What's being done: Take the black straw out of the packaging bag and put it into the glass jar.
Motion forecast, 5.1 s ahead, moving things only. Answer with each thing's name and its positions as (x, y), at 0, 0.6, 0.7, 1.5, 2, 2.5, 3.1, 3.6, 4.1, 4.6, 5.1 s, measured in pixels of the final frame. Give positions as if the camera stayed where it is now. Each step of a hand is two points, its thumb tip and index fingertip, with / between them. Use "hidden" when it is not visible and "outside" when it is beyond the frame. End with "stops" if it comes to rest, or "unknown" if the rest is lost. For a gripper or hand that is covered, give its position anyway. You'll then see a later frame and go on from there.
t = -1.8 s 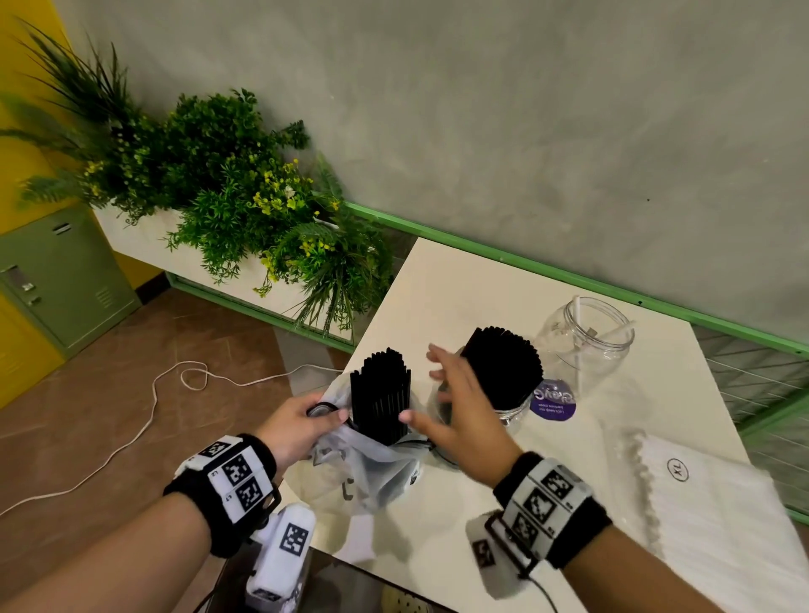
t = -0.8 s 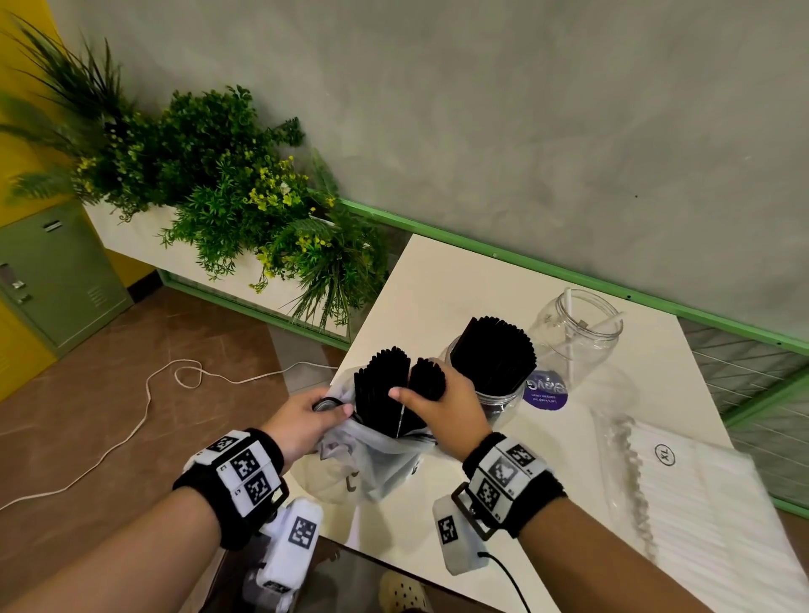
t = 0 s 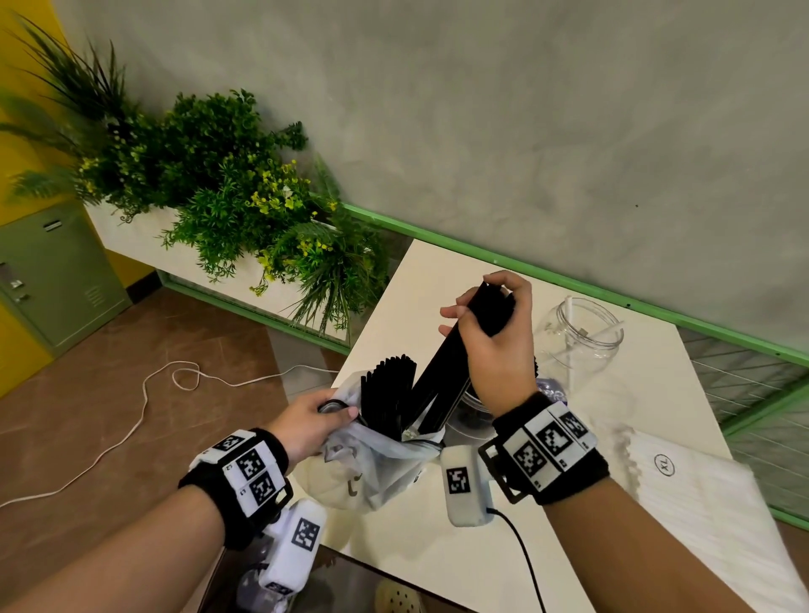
bunch of black straws: (455, 358) (494, 344) (514, 334) (519, 350) (506, 345) hidden hidden hidden hidden hidden hidden
right hand: (466, 313)/(482, 282) (522, 302)/(537, 269) (546, 294)/(567, 262) (547, 318)/(559, 292) (504, 314)/(507, 289) (508, 347)/(521, 303) (461, 385)/(471, 368) (497, 355)/(497, 356) (511, 369)/(500, 359) (513, 373)/(541, 338) (493, 359)/(520, 345)

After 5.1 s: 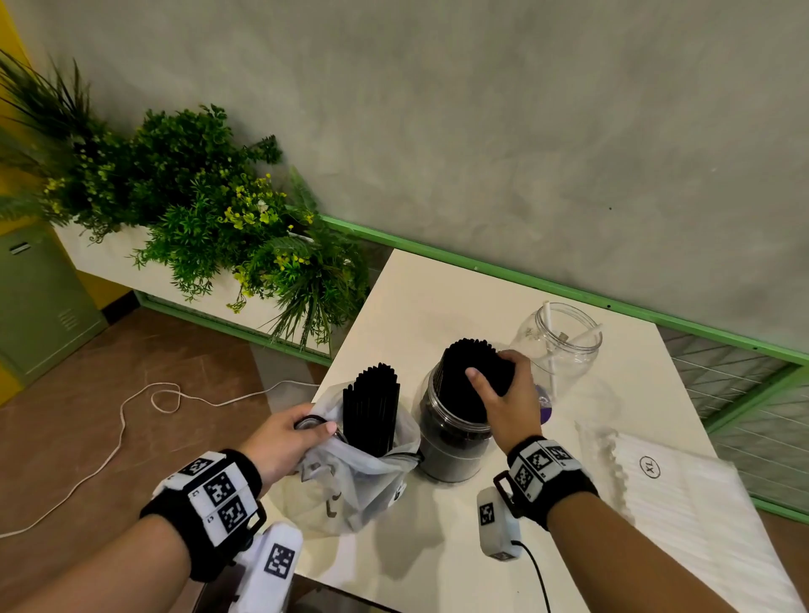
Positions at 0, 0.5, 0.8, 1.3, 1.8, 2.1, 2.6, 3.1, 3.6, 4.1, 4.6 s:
right hand: (470, 370)/(498, 355) (482, 346)/(496, 338) (517, 363)/(521, 339) (454, 361)/(468, 338) (440, 383)/(442, 338) (445, 347)/(452, 339) (469, 379)/(482, 329) (493, 404)/(512, 392) (507, 378)/(511, 364) (518, 361)/(514, 364) (484, 417)/(476, 409)

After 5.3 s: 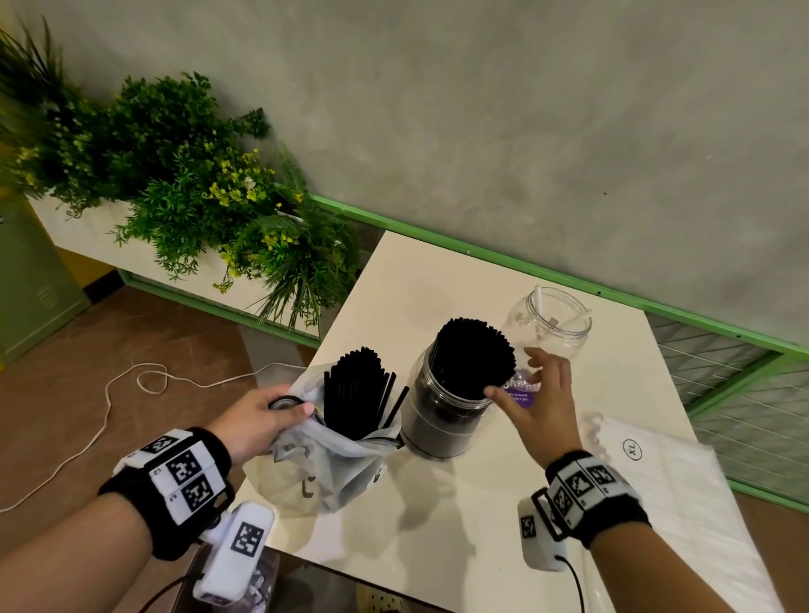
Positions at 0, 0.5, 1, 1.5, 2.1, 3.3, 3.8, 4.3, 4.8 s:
bunch of black straws: hidden hidden hidden hidden hidden (378, 406) (411, 372) (471, 341) (558, 320)
right hand: (489, 387)/(523, 350) (462, 383)/(488, 309) (474, 330)/(484, 308) (499, 354)/(502, 334) (445, 343)/(460, 299) (345, 413)/(371, 404) (410, 330)/(422, 325) (499, 275)/(515, 271) (586, 252)/(608, 247)

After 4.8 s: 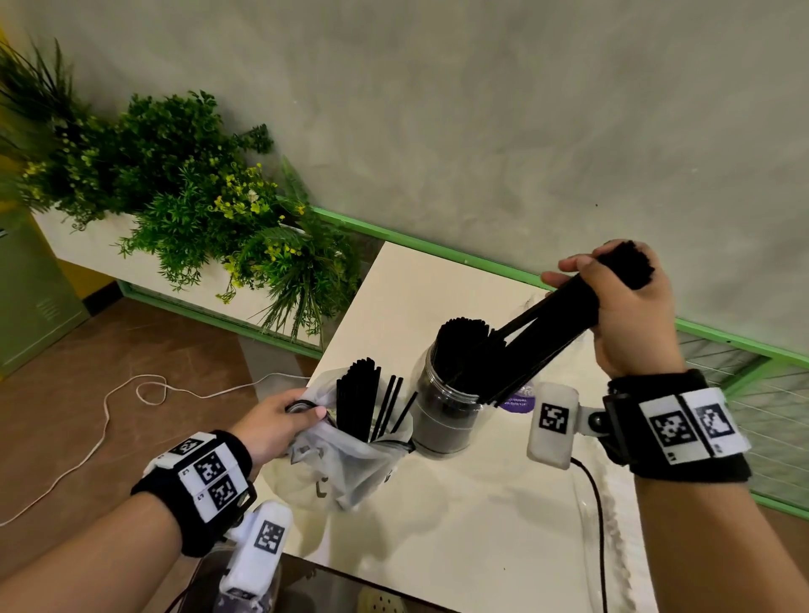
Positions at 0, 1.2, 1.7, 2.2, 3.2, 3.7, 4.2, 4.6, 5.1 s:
translucent plastic packaging bag: (346, 456) (353, 457) (356, 460) (356, 462) (350, 459) (351, 455) (358, 473) (365, 471) (381, 461)
bunch of black straws: (556, 324) (518, 321) (502, 338) (487, 357) hidden hidden hidden hidden hidden
bunch of black straws: (359, 401) (367, 403) (370, 405) (371, 406) (367, 405) (369, 406) (392, 429) (399, 423) (431, 415)
left hand: (323, 409)/(328, 405) (326, 413)/(333, 408) (327, 416)/(335, 410) (329, 417)/(337, 410) (324, 416)/(331, 411) (327, 416)/(331, 411) (351, 437)/(358, 434) (361, 436)/(359, 440) (354, 425)/(361, 427)
right hand: (580, 261)/(600, 256) (532, 264)/(546, 258) (495, 305)/(506, 300) (493, 323)/(499, 288) (454, 363)/(470, 307) (455, 345)/(468, 306) (363, 429)/(385, 385) (377, 412)/(381, 400) (416, 401)/(427, 386)

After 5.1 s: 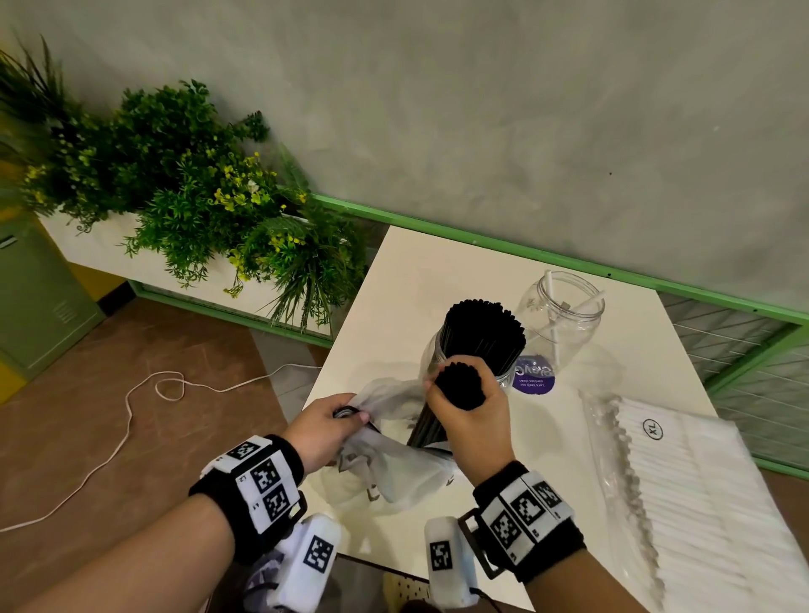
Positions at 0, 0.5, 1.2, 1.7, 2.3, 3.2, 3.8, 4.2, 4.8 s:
translucent plastic packaging bag: (394, 452) (403, 472) (416, 457) (432, 462) (433, 452) stops
bunch of black straws: (445, 402) (453, 435) (541, 398) (559, 290) (577, 275) (610, 283) (560, 273) (528, 283) (512, 297)
left hand: (366, 414)/(374, 416) (376, 483)/(405, 448) (403, 507)/(390, 453) (411, 505)/(398, 453) (458, 406)/(446, 403) (447, 359)/(453, 350) (475, 314)/(470, 302) (458, 328)/(459, 304) (457, 316)/(457, 303)
right hand: (428, 388)/(439, 373) (422, 442)/(430, 440) (490, 404)/(497, 397) (513, 303)/(516, 297) (532, 279)/(536, 275) (563, 281)/(571, 276) (513, 289)/(514, 286) (486, 302)/(488, 301) (475, 316)/(483, 303)

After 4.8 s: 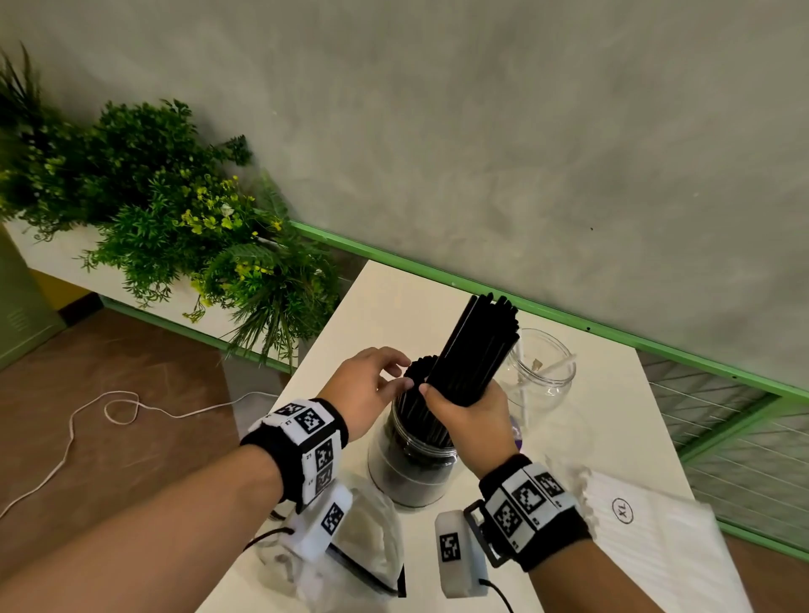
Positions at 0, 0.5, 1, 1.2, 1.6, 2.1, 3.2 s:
bunch of black straws: (468, 364) (463, 383) (459, 394) hidden hidden hidden hidden
left hand: (408, 379)/(410, 363) (429, 365)/(441, 318) (444, 351)/(474, 337) (459, 382)/(462, 359) (422, 378)/(447, 356) (421, 409)/(445, 368) (442, 441)/(409, 368)
right hand: (425, 383)/(436, 368) (456, 375)/(465, 352) (483, 359)/(489, 336) (482, 362)/(479, 358) (458, 384)/(446, 366) (461, 417)/(474, 377) (446, 440)/(493, 362)

